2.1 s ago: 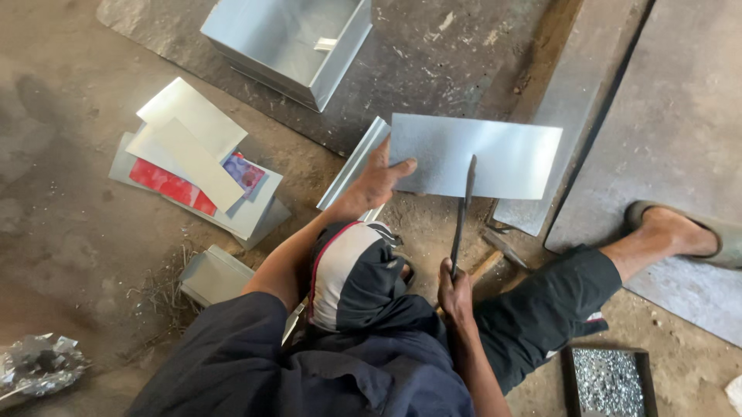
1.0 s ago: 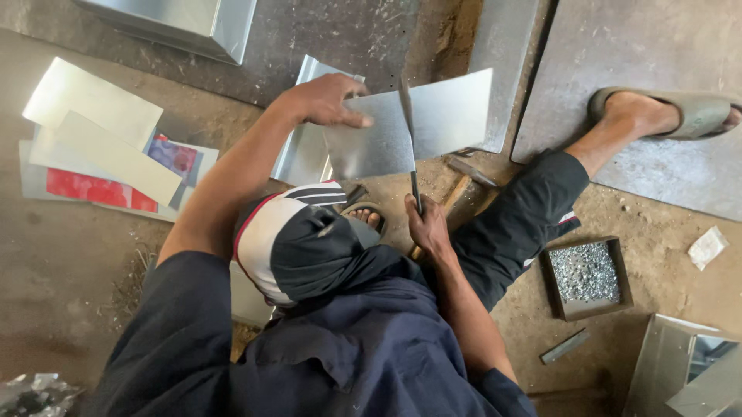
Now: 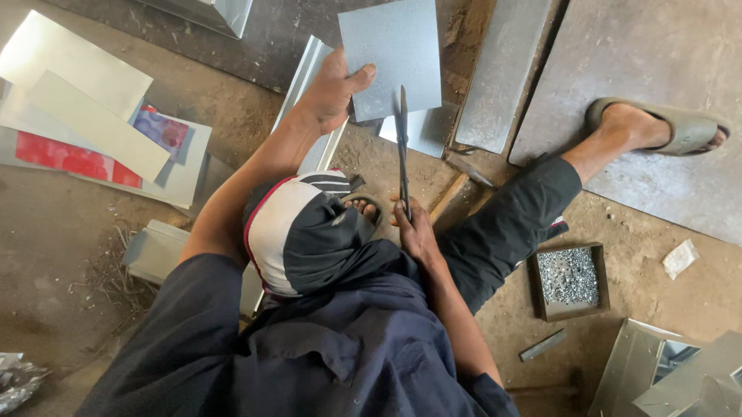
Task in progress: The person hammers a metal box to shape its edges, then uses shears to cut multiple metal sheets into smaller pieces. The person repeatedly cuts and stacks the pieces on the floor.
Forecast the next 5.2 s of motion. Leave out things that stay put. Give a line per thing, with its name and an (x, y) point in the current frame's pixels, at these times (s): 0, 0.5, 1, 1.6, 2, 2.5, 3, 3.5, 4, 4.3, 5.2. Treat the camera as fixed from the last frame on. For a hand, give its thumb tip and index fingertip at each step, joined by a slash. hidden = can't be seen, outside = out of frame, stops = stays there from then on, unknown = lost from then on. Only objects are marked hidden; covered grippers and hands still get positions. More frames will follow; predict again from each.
metal shears: (402, 148) (404, 146) (403, 142) (416, 151) (426, 157) (455, 187) (448, 186) (446, 183) (447, 175) (439, 178) (443, 170)
galvanized metal sheet: (391, 58) (398, 82) (399, 111) (332, 99) (326, 99) (329, 98) (329, 98) (329, 98) (329, 98) hidden hidden
small rectangular metal piece: hidden hidden hidden (424, 124) (424, 124) (424, 124) (424, 124) (421, 142) (415, 136) (384, 93) hidden
left hand: (373, 71)/(376, 48) (383, 100)/(387, 76) (385, 128)/(392, 109) (334, 103)/(325, 85) (322, 103)/(307, 79) (416, 144)/(434, 98) (409, 148)/(428, 100) (419, 118)/(431, 100) (421, 116)/(423, 90) (358, 104)/(350, 86) (363, 129)/(362, 106)
right hand: (398, 204)/(394, 202) (400, 199)/(399, 208) (395, 194)/(397, 210) (402, 198)/(405, 222) (409, 204)/(409, 229) (428, 240)/(425, 266) (423, 238)/(423, 264) (422, 232)/(422, 260) (425, 223)/(424, 250) (420, 231)/(420, 255) (427, 224)/(424, 250)

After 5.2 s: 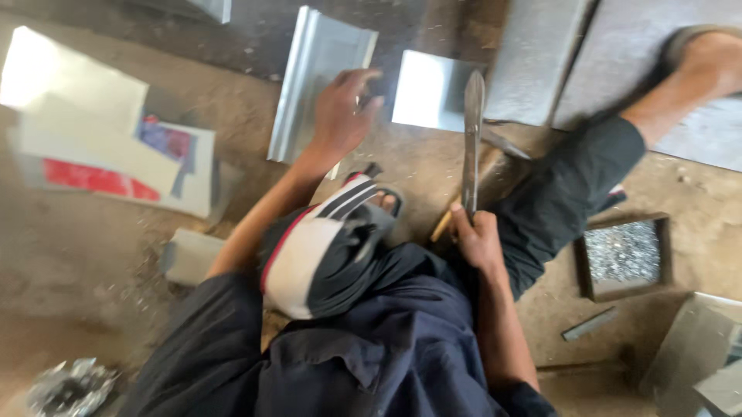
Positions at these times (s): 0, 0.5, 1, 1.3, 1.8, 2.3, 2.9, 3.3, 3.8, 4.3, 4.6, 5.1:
metal shears: (472, 141) (488, 143) (436, 121) (441, 127) (448, 123) (446, 122) (443, 125) (442, 136) (456, 120) (500, 135) (494, 133) (485, 131)
square metal sheet piece: (436, 93) (443, 87) outside (445, 16) (453, 19) (456, 54) (449, 85) (423, 108) (325, 61) (322, 86) hidden hidden
small rectangular metal piece: hidden hidden hidden hidden hidden hidden hidden hidden (452, 109) (452, 109) (449, 130) (291, 116)
left hand: (375, 104)/(371, 77) (422, 90)/(435, 49) (394, 25)/outside (412, 46)/outside (422, 49)/outside (425, 83)/(433, 40) (425, 112)/(432, 81) (415, 122)/(421, 99) (330, 84)/(319, 38) (418, 107)/(432, 78) (451, 107)/(462, 69) (276, 116)/(272, 105)
right hand: (456, 205)/(454, 233) (453, 207)/(444, 201) (428, 194)/(422, 182) (431, 193)/(424, 175) (436, 188)/(437, 189) (437, 183)/(437, 195) (434, 179)/(435, 193) (431, 170)/(436, 190) (437, 178)/(439, 202) (460, 197)/(456, 222) (479, 200)/(470, 223) (452, 184)/(453, 207)

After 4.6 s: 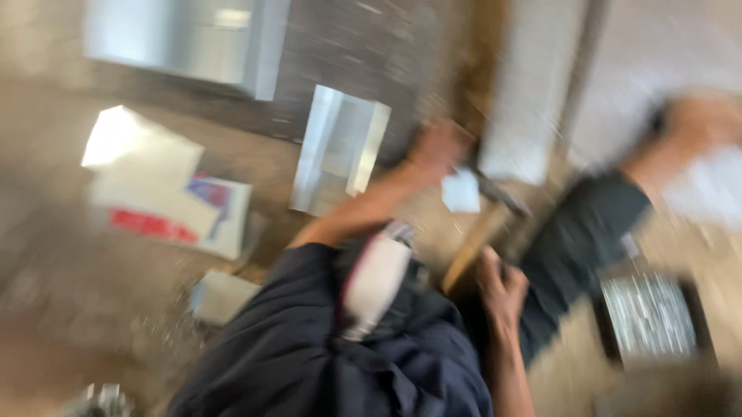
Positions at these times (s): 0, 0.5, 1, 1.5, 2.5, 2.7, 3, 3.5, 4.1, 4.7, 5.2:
metal shears: (501, 191) (493, 189) (476, 181) (463, 185) (493, 197) (515, 194) (582, 189) (442, 192) (453, 184) stops
small rectangular metal piece: (459, 188) (316, 176) (335, 157) (335, 158) hidden hidden hidden hidden hidden hidden hidden
long narrow metal strip: (156, 203) (156, 203) (156, 203) (143, 195) (338, 141) (338, 151) (340, 153) (398, 113) (431, 134) (445, 142) (451, 153)
left hand: (460, 167)/(469, 135) (303, 176)/(300, 167) (332, 199)/(336, 189) (209, 177)/(165, 179) (349, 190)/(329, 162) (348, 193)/(331, 163) (347, 194)/(327, 157) (372, 160)/(371, 98) (390, 165)/(408, 106) (395, 176)/(416, 117) (401, 186)/(425, 130)
right hand: (490, 254)/(483, 277) (463, 238)/(466, 260) (456, 240)/(459, 263) (448, 236)/(453, 260) (471, 251)/(474, 276) (496, 259)/(493, 252) (506, 255)/(502, 261) (447, 250)/(444, 242) (451, 244)/(448, 230) (450, 244)/(458, 261) (450, 238)/(457, 253)

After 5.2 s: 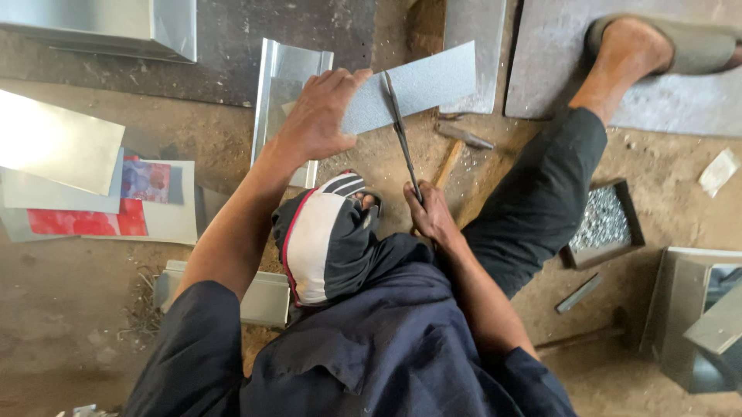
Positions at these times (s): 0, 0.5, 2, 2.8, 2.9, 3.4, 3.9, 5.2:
metal shears: (400, 133) (400, 133) (433, 144) (419, 147) (420, 149) (404, 146) (395, 132) hidden
long narrow metal strip: (397, 93) (395, 110) (288, 98) hidden hidden hidden hidden hidden
short metal strip piece: hidden hidden (393, 103) (288, 95) (289, 91) (295, 102) (295, 102) hidden
large folded metal sheet: (56, 141) (56, 141) (56, 141) (56, 141) (56, 141) (56, 141) (26, 143) (24, 124)
left hand: (351, 136)/(366, 72) (359, 155)/(370, 90) (378, 115)/(400, 74) (308, 125)/(276, 95) (307, 124)/(281, 93) (249, 134)/(225, 115) (117, 149)/(31, 131) outside
right hand: (407, 186)/(416, 199) (406, 183)/(412, 197) (427, 201)/(432, 227) (419, 199)/(424, 224) (420, 198)/(424, 224) (412, 192)/(417, 213) (405, 186)/(398, 192) (385, 173)/(395, 162)

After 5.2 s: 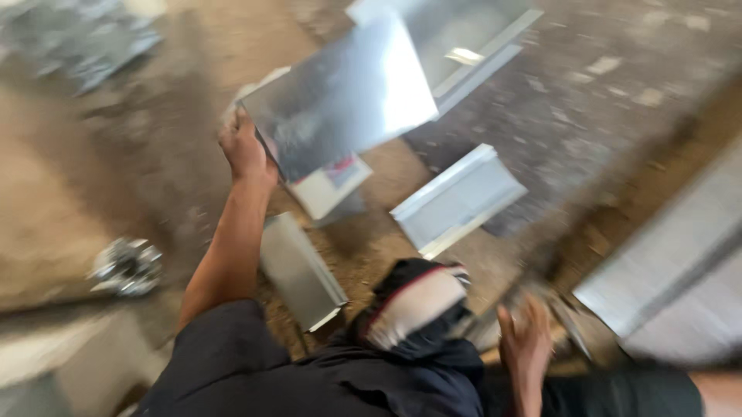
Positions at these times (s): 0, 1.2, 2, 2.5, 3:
large folded metal sheet: (339, 95) (632, 289) (552, 271) (503, 271) (604, 309)
left hand: (241, 104)/(255, 99) (562, 263)/(563, 250) (548, 214)/(540, 194) (618, 281)/(608, 287) (602, 139)/(628, 116)
right hand: (500, 309)/(513, 308) (636, 363)/(629, 351) (561, 349)/(566, 345) (575, 309)/(561, 282) (707, 415)/outside

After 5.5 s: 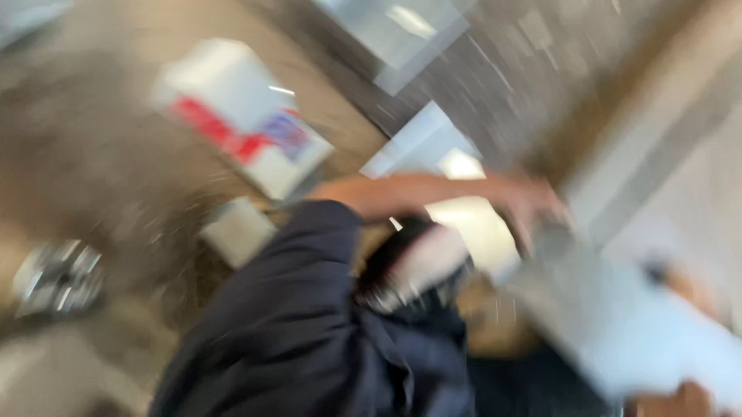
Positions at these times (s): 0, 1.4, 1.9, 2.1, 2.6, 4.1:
metal shears: (442, 280) (442, 280) (457, 267) (470, 266) (460, 270) (477, 255)
large folded metal sheet: (591, 307) (582, 221) (561, 214) (569, 214) (550, 203) (553, 224)
left hand: (528, 256)/(567, 231) (574, 209)/(587, 185) (496, 220)/(494, 223) (510, 204)/(507, 212) (507, 191)/(510, 195) (500, 212)/(499, 211)

